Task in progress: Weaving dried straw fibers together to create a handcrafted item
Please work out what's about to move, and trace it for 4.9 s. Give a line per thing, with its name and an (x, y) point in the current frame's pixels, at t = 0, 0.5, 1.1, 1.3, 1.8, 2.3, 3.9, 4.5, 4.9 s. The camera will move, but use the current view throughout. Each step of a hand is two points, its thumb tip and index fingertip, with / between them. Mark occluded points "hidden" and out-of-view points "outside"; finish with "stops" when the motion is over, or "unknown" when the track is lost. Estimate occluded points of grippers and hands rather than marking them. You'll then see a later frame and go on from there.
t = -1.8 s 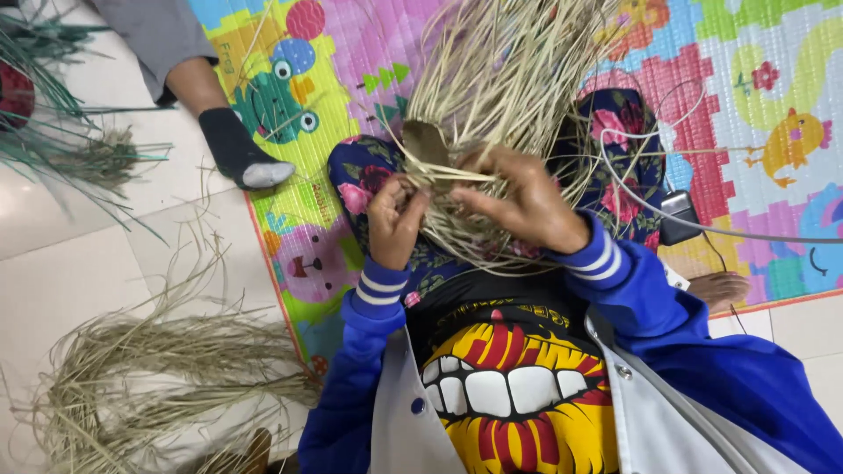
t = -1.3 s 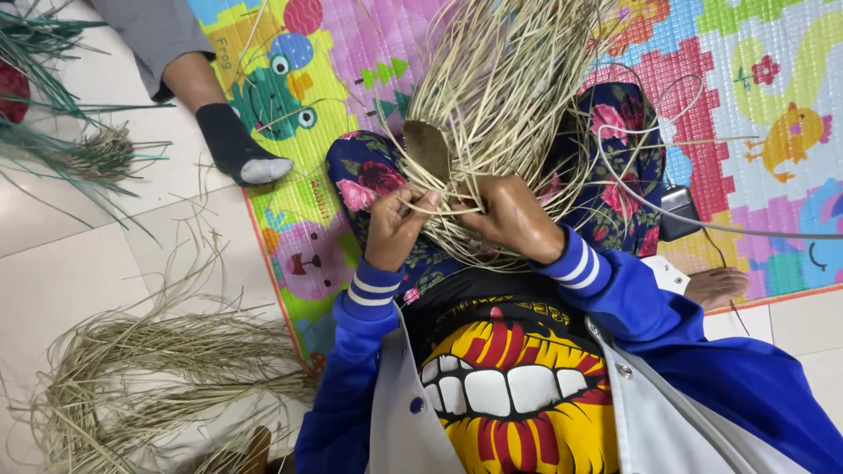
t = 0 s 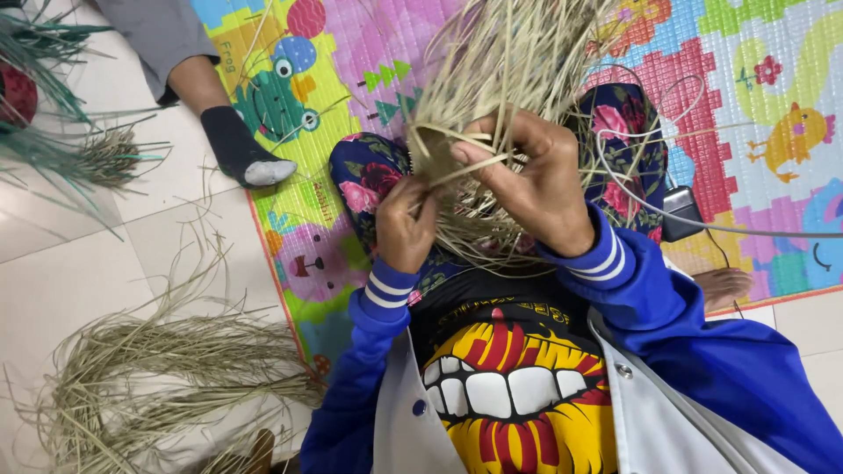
left hand: (438, 187)/(443, 194) (432, 184)/(429, 179) (447, 191)/(442, 204) (447, 189)/(443, 205) (440, 186)/(440, 193) (436, 199)/(434, 194) (417, 199)/(415, 194) (416, 205)/(414, 193) (433, 199)/(423, 194)
right hand: (454, 153)/(463, 140) (439, 225)/(458, 216) (460, 231)/(464, 227) (458, 223)/(475, 227) (452, 215)/(457, 201) (427, 180)/(445, 164) (426, 241)/(430, 230) (446, 217)/(454, 194) (428, 175)/(433, 162)

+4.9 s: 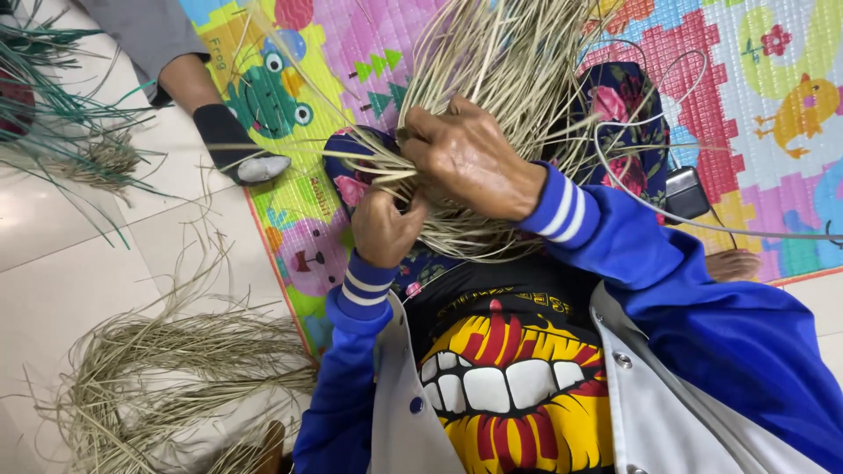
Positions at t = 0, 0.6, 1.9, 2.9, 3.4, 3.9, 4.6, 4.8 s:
partly woven straw piece with long loose fibers: (466, 134) (460, 148) (462, 136) (458, 143) (457, 144) (452, 145) (457, 141) (461, 138)
left hand: (429, 192)/(418, 187) (412, 190)/(407, 184) (417, 184)/(400, 184) (419, 175)/(420, 180) (419, 176)/(411, 192) (421, 186)/(420, 181) (412, 183)/(401, 171) (422, 179)/(411, 173)
right hand: (422, 167)/(426, 154) (456, 175)/(472, 164) (421, 174)/(435, 175) (464, 191)/(470, 186) (444, 190)/(458, 185) (426, 198)/(433, 182) (448, 183)/(476, 152) (405, 221)/(405, 204)

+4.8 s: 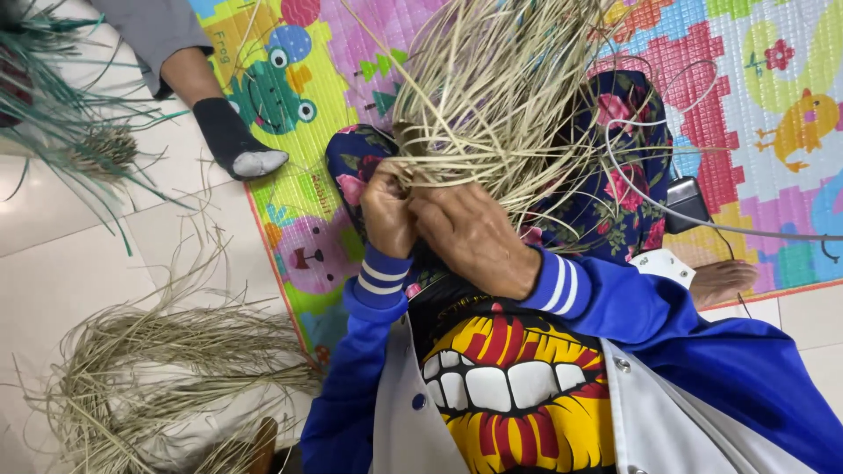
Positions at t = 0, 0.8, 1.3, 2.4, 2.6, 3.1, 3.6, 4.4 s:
left hand: (423, 178)/(412, 172) (340, 139)/(339, 140) (241, 161)/(256, 169) (401, 186)/(398, 180) (402, 184)/(394, 183) (410, 194)/(404, 187) (382, 172)/(361, 162) (390, 183)/(396, 176)
right hand: (408, 219)/(408, 201) (447, 220)/(450, 216) (461, 200)/(462, 201) (451, 202)/(443, 183) (420, 216)/(410, 183) (409, 189)/(416, 187) (420, 242)/(434, 240) (433, 227)/(437, 167)

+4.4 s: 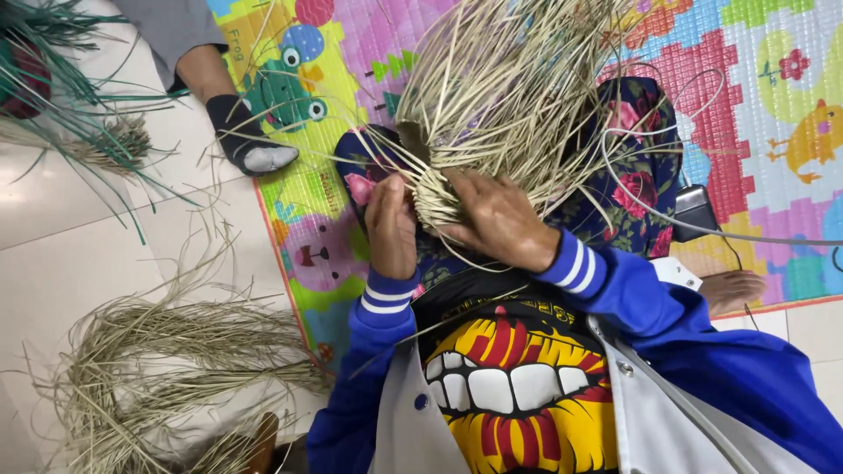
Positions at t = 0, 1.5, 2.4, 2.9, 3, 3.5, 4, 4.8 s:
partly woven straw piece with long loose fibers: (464, 142) (485, 130) (444, 144) (460, 137) (460, 136) (475, 133) (479, 132) (494, 129)
left hand: (402, 184)/(408, 178) (462, 162)/(448, 169) (357, 150)/(371, 147) (398, 152)/(401, 148) (413, 155)/(412, 146) (434, 157)/(434, 156) (445, 163)/(443, 163) (460, 177)/(448, 174)
right hand: (442, 229)/(448, 170) (467, 215)/(464, 174) (433, 252)/(417, 229) (479, 202)/(467, 190) (483, 205)/(470, 195) (496, 256)/(483, 179) (467, 160)/(465, 155) (441, 196)/(451, 193)

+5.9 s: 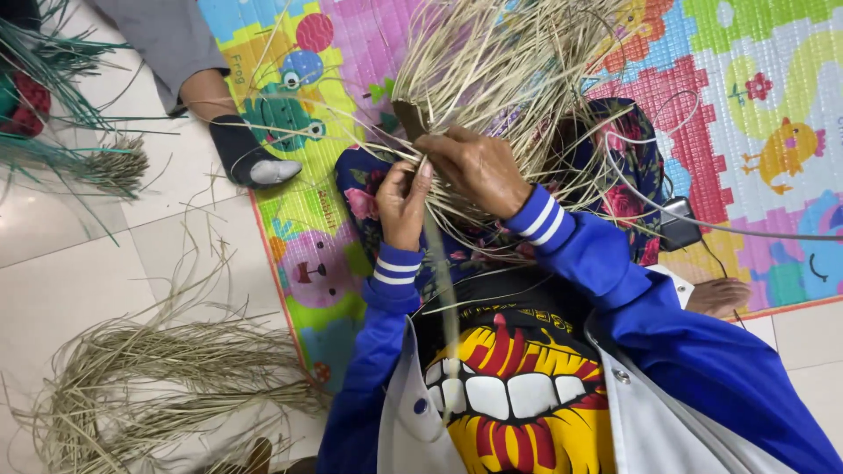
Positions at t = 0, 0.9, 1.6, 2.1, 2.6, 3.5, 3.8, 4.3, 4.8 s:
partly woven straw piece with long loose fibers: (472, 129) (473, 123) (473, 129) (473, 130) (474, 133) (470, 142) stops
left hand: (429, 170)/(430, 173) (380, 198)/(366, 180) (414, 181)/(404, 191) (409, 194)/(408, 191) (433, 178)/(434, 177) (437, 184)/(436, 191) (432, 183)/(431, 187) (437, 180)/(437, 184) (438, 179)/(437, 182)
right hand: (435, 155)/(424, 145) (425, 153)/(422, 149) (435, 177)/(423, 163) (445, 183)/(427, 151) (444, 184)/(428, 152) (430, 165)/(430, 159) (429, 172)/(431, 163) (423, 167)/(436, 164) (425, 165)/(435, 164)

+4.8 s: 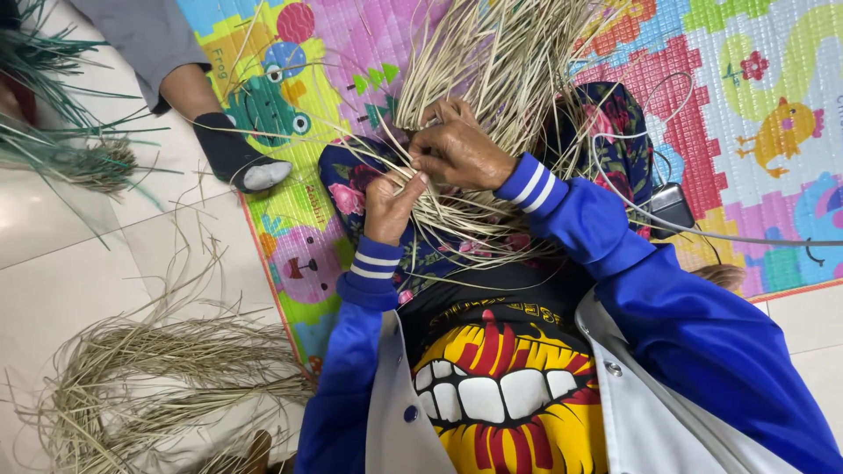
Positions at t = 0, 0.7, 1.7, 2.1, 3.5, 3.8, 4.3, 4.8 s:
partly woven straw piece with long loose fibers: (458, 145) (466, 143) (461, 140) (464, 136) (485, 130) stops
left hand: (428, 177)/(426, 180) (420, 175)/(423, 172) (425, 169)/(425, 176) (427, 169)/(427, 174) (444, 168)/(441, 168) stops
right hand: (414, 163)/(424, 161) (436, 184)/(432, 168) (428, 160)/(428, 150) (427, 160)/(430, 151) (454, 216)/(450, 210) stops

